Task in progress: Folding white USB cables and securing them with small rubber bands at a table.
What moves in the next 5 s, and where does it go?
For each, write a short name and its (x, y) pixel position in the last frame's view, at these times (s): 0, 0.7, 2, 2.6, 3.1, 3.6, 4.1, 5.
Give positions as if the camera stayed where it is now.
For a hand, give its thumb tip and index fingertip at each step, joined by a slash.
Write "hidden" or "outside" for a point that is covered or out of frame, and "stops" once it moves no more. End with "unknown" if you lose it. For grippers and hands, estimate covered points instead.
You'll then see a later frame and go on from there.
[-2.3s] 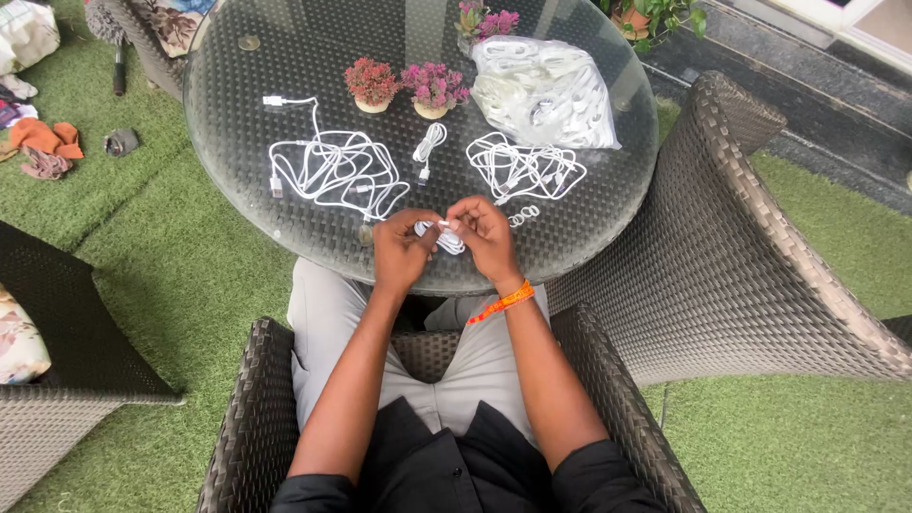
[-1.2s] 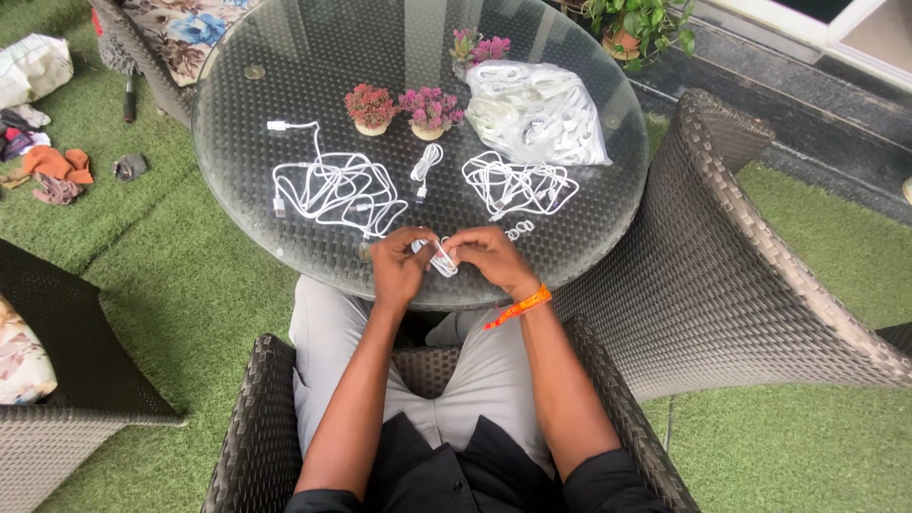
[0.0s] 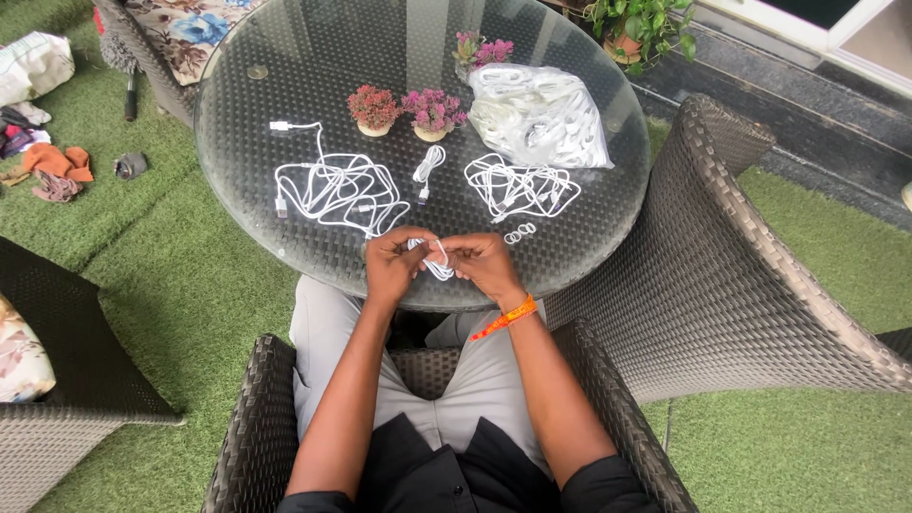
white USB cable: (433, 259) (420, 234) (429, 234) (434, 237) (425, 243) (419, 238) (419, 237) (430, 237)
small white rubber band: (442, 249) (445, 238) (437, 232) (440, 234) (420, 244) (414, 238) (415, 237) (430, 238)
left hand: (426, 246)/(432, 238) (404, 224)/(405, 218) (413, 231)/(420, 221) (424, 239)/(422, 232) (411, 240)/(409, 235) (406, 234)/(401, 234) (408, 233)/(401, 226) (425, 233)/(423, 226)
right hand: (438, 257)/(433, 245) (437, 256)/(441, 227) (433, 244)/(439, 219) (433, 245)/(436, 219) (423, 257)/(427, 232) (415, 248)/(418, 224) (418, 246)/(417, 225) (433, 243)/(429, 231)

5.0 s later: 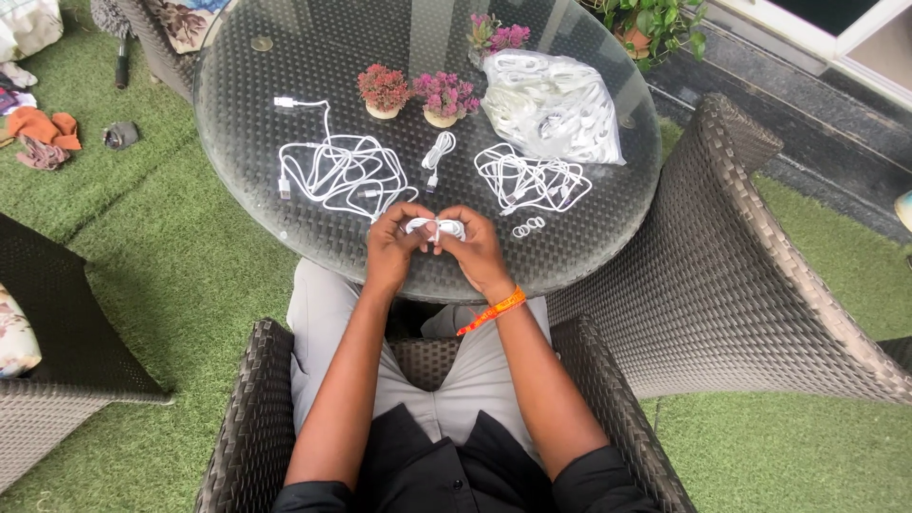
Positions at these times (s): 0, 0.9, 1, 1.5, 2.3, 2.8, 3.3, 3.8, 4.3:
white USB cable: (436, 228) (433, 227) (431, 227) (440, 220) (439, 223) (437, 226) (434, 223) (446, 158) (447, 152)
left hand: (432, 224)/(429, 217) (432, 218)/(433, 216) (426, 217)/(429, 216) (433, 231)/(436, 199) (442, 236)/(442, 211) (437, 234)/(441, 218) (434, 230)/(434, 216) (416, 226)/(416, 205) (419, 226)/(421, 204)
right hand: (438, 234)/(435, 222) (451, 223)/(445, 217) (450, 222)/(440, 212) (454, 227)/(451, 210) (454, 224)/(448, 210) (453, 226)/(448, 213) (451, 229)/(453, 201) (465, 150)/(473, 129) (483, 159)/(473, 133)

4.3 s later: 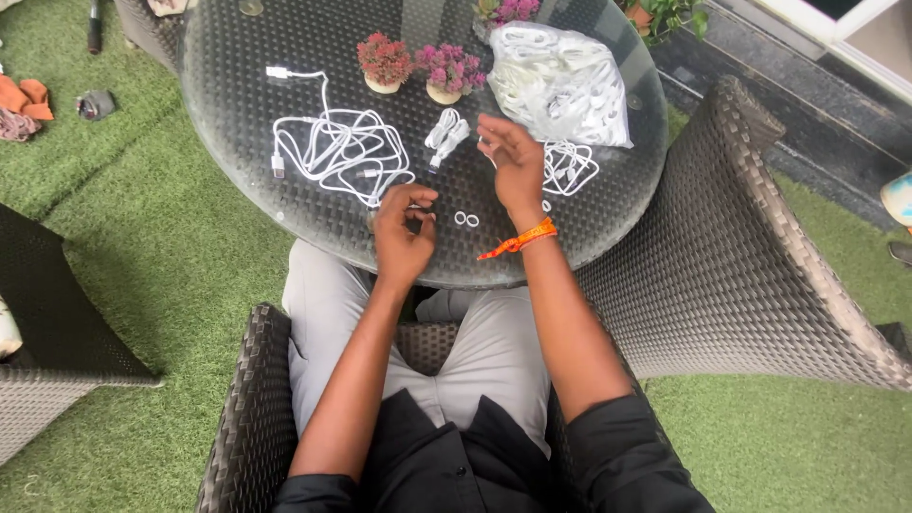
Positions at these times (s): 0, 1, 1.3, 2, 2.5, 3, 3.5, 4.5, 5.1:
white USB cable: (319, 147) (319, 147) (319, 147) (308, 70) (234, 31) (447, 177) (425, 161) (436, 186) (441, 197)
left hand: (427, 216)/(431, 194) (411, 220)/(427, 191) (340, 155)/(307, 105) (229, 0)/(248, 8) (258, 21)/(266, 25) (460, 143)/(462, 169) (400, 83)/(401, 112) (421, 180)/(431, 162) (437, 217)/(459, 205)
right hand: (494, 146)/(485, 119) (472, 193)/(474, 191) (472, 195)/(473, 192) (476, 191)/(477, 188) (477, 191)/(478, 187) (505, 220)/(492, 159) (462, 214)/(463, 206) (460, 222)/(461, 193) (478, 198)/(474, 173)

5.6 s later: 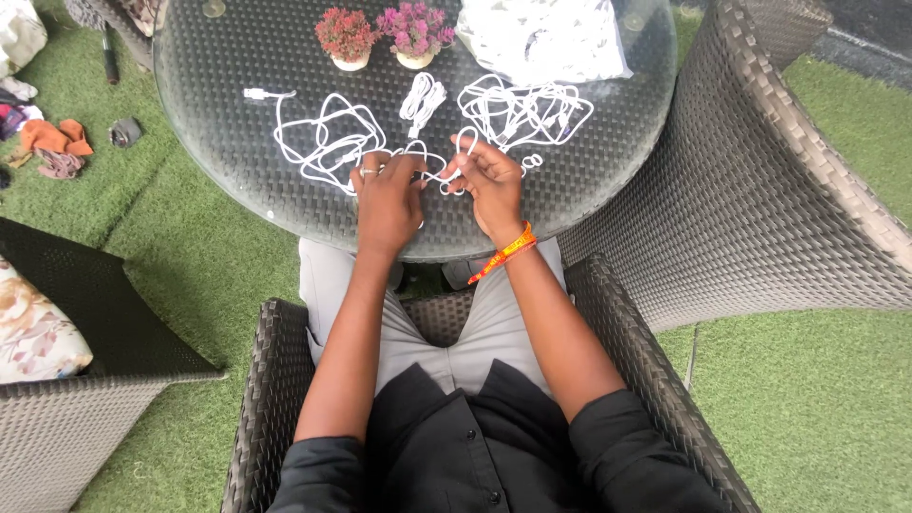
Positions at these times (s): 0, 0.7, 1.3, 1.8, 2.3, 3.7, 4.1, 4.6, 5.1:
white USB cable: (432, 167) (419, 170) (418, 172) (422, 174) (420, 177) (423, 168) (416, 168) (450, 166) (459, 173)
left hand: (416, 185)/(422, 167) (410, 176)/(404, 149) (410, 179)/(413, 145) (418, 180)/(422, 147) (417, 182)/(425, 156) (362, 166)/(362, 152) (329, 171)/(309, 173) (400, 200)/(406, 151) (431, 189)/(427, 182)
right hand: (459, 157)/(455, 139) (429, 176)/(421, 152) (424, 179)/(420, 167) (431, 172)/(430, 160) (433, 174)/(422, 152) (528, 148)/(509, 155) (533, 151)/(514, 157) (514, 146)/(493, 149) (504, 147)/(497, 148)

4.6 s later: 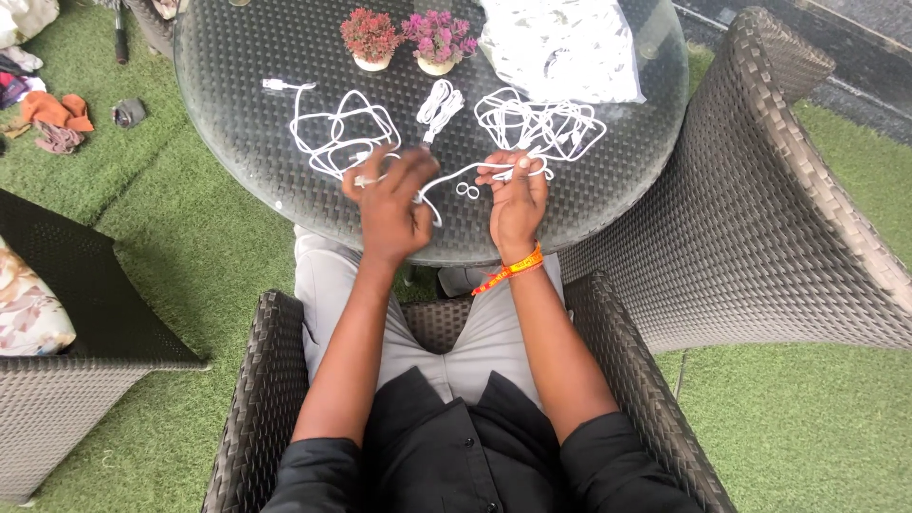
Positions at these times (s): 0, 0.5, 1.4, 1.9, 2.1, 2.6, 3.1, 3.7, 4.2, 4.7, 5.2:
white USB cable: (463, 172) (471, 180) (449, 179) (466, 176) (450, 176) (437, 189) (414, 178) (407, 173) (425, 181) (455, 181) (463, 193)
left hand: (412, 203)/(422, 155) (443, 194)/(439, 187) (441, 193)/(432, 179) (413, 173)/(421, 185) (374, 160)/(393, 170) (348, 163)/(369, 168) (296, 186)/(310, 179) (300, 185)/(310, 175) (338, 170)/(343, 172) (423, 194)/(416, 179) (453, 220)/(446, 191)
right hand: (527, 157)/(505, 159) (516, 158)/(509, 158) (442, 182)/(439, 175) (540, 161)/(515, 159) (547, 162)/(523, 166) (515, 160)/(495, 170) (438, 184)/(464, 164) (455, 184)/(459, 173) (490, 173)/(477, 180) (489, 169)/(470, 177) (479, 175)/(461, 187)

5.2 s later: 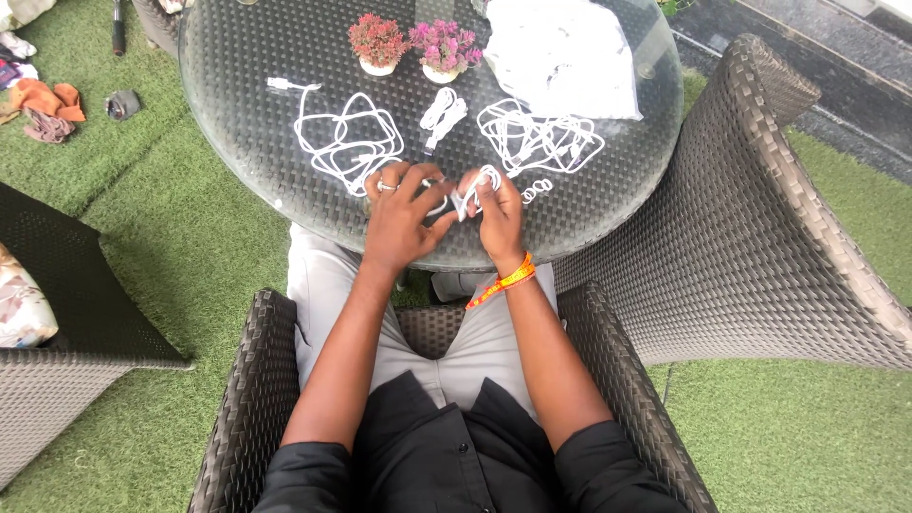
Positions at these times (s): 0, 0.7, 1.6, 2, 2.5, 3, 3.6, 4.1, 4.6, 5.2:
white USB cable: (467, 192) (494, 195) (495, 183) (451, 194) (476, 190) (494, 187) (506, 191) (464, 199) (453, 201) (466, 193)
left hand: (456, 218)/(451, 189) (445, 215)/(449, 205) (417, 196)/(426, 181) (428, 198)/(420, 204) (438, 214)/(431, 209) (452, 198)/(455, 197) (461, 220)/(465, 217) (424, 194)/(436, 178) (403, 181)/(410, 167) (444, 204)/(448, 186)
right hand: (484, 175)/(466, 187) (510, 174)/(490, 182) (462, 191)/(491, 172) (440, 197)/(449, 191) (480, 183)/(468, 190) (489, 181)/(485, 172) (527, 173)/(500, 184) (432, 218)/(461, 204) (433, 211)/(443, 194) (450, 193)/(459, 184)

